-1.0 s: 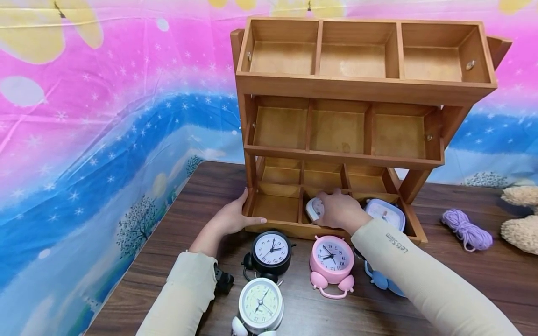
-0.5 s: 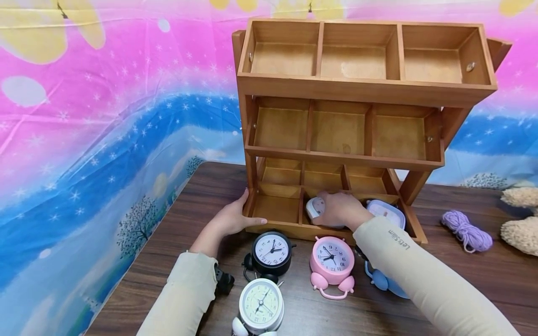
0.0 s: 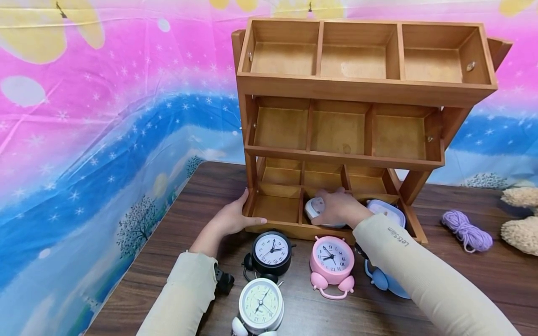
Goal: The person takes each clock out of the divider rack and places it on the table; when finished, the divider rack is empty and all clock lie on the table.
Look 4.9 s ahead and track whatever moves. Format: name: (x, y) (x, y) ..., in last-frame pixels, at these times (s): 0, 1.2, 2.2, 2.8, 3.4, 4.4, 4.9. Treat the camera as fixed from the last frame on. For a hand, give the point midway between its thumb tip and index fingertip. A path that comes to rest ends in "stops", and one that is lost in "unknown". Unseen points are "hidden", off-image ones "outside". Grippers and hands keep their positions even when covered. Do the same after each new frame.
light blue and white rounded square clock: (324, 212) (323, 208) (331, 231) (333, 278) (332, 312) stops
right hand: (307, 205) (307, 202) (317, 226) (315, 274) (313, 316) stops

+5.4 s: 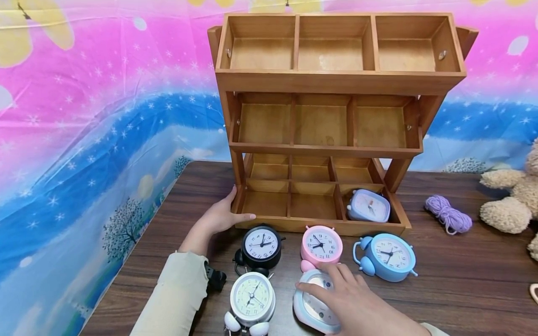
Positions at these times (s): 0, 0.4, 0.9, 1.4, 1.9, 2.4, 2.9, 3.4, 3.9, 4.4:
lavender-blue rounded square clock with ears: (369, 207) (369, 207) (369, 207) (369, 207) (366, 205) (368, 205) (367, 205) (368, 201) (372, 206) (375, 227)
right hand: (297, 307) (297, 305) (302, 274) (332, 215) (348, 198) (355, 201) (355, 204) (356, 196) (359, 198) (360, 219)

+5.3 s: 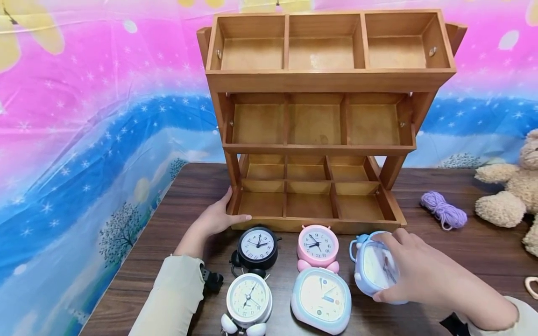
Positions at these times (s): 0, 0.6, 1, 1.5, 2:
lavender-blue rounded square clock with ears: (380, 273) (385, 290) (387, 298) (391, 303) hidden
right hand: (361, 263) (365, 281) (368, 289) (372, 294) unknown

